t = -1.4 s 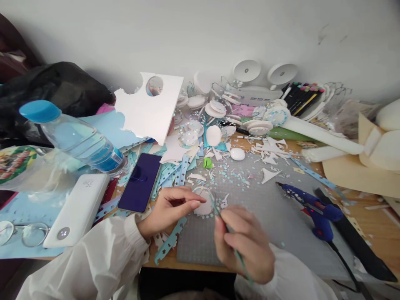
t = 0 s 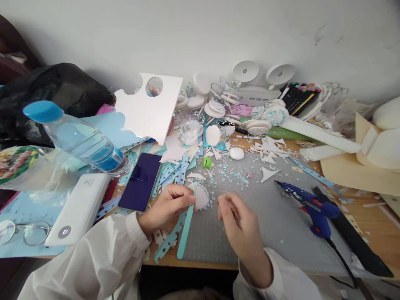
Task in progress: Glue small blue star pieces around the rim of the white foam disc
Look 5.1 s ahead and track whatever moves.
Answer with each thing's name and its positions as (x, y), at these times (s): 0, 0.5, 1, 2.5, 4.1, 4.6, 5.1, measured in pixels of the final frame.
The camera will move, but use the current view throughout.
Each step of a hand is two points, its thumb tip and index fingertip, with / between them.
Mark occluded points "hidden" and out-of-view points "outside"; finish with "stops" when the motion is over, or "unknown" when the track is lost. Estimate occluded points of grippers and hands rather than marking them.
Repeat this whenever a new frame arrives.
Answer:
white foam disc with star-decorated wire rim: (201, 197) (201, 197) (318, 176) (212, 198) stops
blue hot glue gun: (313, 204) (313, 204) (313, 204) (360, 193) (254, 194) (339, 202) (323, 203)
left hand: (197, 198)/(193, 213) (201, 206)/(199, 218) (197, 198)/(187, 214) (201, 212)/(184, 218) (200, 213)/(181, 213) (203, 209)/(190, 220) (203, 204)/(196, 218)
right hand: (219, 201)/(216, 209) (212, 193)/(216, 198) (333, 193)/(330, 198) (321, 193)/(350, 218) (238, 192)/(245, 192) (311, 199)/(332, 209) (291, 215)/(302, 219)

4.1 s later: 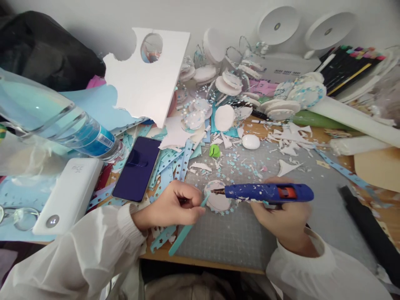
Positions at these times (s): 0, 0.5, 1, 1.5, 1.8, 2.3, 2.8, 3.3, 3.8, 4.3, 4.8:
teal tweezers: (187, 229) (189, 227) (194, 225) (202, 229) (297, 167) (240, 173) (261, 171) (252, 179) (246, 180) stops
white foam disc with star-decorated wire rim: (218, 197) (218, 197) (218, 197) (218, 197) (221, 198) (215, 202) (209, 210) (211, 215) stops
blue hot glue gun: (272, 193) (378, 208) (365, 212) (363, 209) stops
left hand: (203, 212)/(179, 211) (207, 208)/(190, 219) (207, 204)/(197, 218) (205, 191)/(186, 207) (211, 203)/(211, 176) (220, 231)/(219, 175) (214, 231)/(219, 187) (214, 246)/(224, 194) (215, 246)/(224, 196) stops
right hand: (251, 190)/(260, 190) (341, 202)/(366, 217) (317, 223)/(336, 232) (213, 225)/(201, 217) (273, 167)/(279, 165) (245, 168)/(246, 176) (265, 164)/(264, 169) (250, 177)/(250, 180) (243, 177)/(243, 179) (239, 178)/(239, 181) (242, 179)/(241, 182)

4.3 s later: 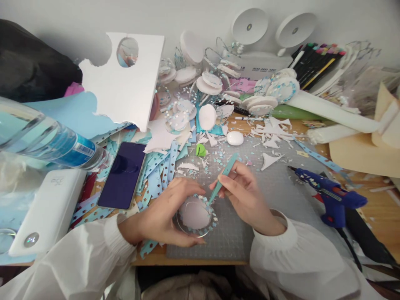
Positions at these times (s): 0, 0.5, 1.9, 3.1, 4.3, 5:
teal tweezers: (223, 178) (224, 177) (231, 180) (230, 176) (234, 174) (227, 175)
white foam disc with star-decorated wire rim: (195, 215) (195, 215) (203, 208) (199, 193) (201, 196) (191, 193)
left hand: (202, 243)/(208, 196) (202, 244)/(207, 197) (186, 186)/(184, 196) (182, 177)/(181, 191) (184, 185)/(182, 200) (199, 217)/(190, 168)
right hand: (220, 176)/(220, 179) (222, 177)/(222, 180) (216, 192)/(222, 200) (214, 182)/(216, 191) (217, 180)/(223, 189) (211, 180)/(211, 188)

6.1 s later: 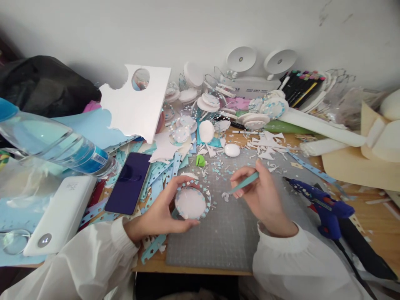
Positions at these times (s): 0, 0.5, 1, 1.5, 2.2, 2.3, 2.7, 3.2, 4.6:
teal tweezers: (244, 183) (257, 183) (263, 216) (264, 191) (281, 185) (305, 196) (299, 193) (247, 197) hidden
white foam disc with star-decorated wire rim: (191, 203) (205, 214) (205, 216) (205, 216) (205, 199) (204, 201) (208, 216) (210, 204) (213, 203)
left hand: (197, 223)/(193, 181) (205, 246)/(208, 186) (222, 225)/(219, 210) (193, 206)/(188, 209) (192, 193)/(188, 197) (195, 193)/(191, 199) (192, 204)/(189, 209) (193, 187)/(197, 193) (202, 211)/(203, 214)
right hand: (257, 159)/(234, 181) (251, 175)/(240, 181) (256, 208)/(243, 212) (255, 183)/(247, 186) (272, 182)/(264, 179) (301, 188)/(291, 187) (279, 191)/(272, 195) (225, 199)/(229, 207) unknown

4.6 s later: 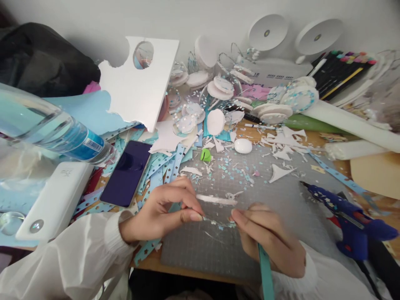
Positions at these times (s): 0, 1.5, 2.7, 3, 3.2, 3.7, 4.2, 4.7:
teal tweezers: hidden (258, 204) (242, 252) (238, 248) (240, 246) (239, 250) (243, 248) (266, 261)
white foam disc with star-decorated wire rim: (217, 207) (198, 211) (195, 210) (196, 209) (196, 210) (197, 218) (197, 215) (195, 211)
left hand: (203, 216)/(204, 219) (210, 246)/(206, 185) (209, 230)/(211, 187) (210, 231)/(211, 187) (211, 238)/(213, 190) (213, 250)/(221, 207) (213, 248)/(218, 207) (208, 244)/(215, 194)

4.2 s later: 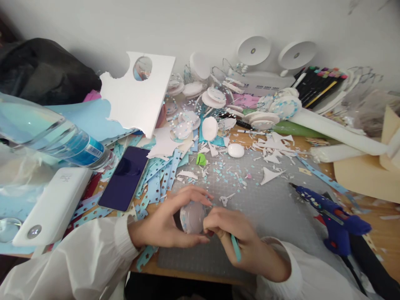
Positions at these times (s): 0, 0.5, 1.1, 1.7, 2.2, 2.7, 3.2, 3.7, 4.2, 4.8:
teal tweezers: (235, 245) (254, 254) (285, 185) (252, 186) (254, 182) (250, 186) (246, 182) (246, 185) (239, 192) (229, 196)
white foam disc with star-decorated wire rim: (193, 217) (192, 213) (195, 215) (203, 220) stops
left hand: (208, 247)/(212, 207) (203, 242)/(209, 195) (198, 249)/(209, 199) (195, 228)/(208, 199) unknown
right hand: (215, 226)/(210, 239) (225, 228)/(212, 223) (271, 166)/(261, 179) (235, 180)/(238, 176) (238, 176)/(239, 174) (235, 182)/(239, 185) (232, 177)/(236, 181) (234, 184)/(240, 185) (225, 191)/(231, 191) (218, 196)/(223, 196)

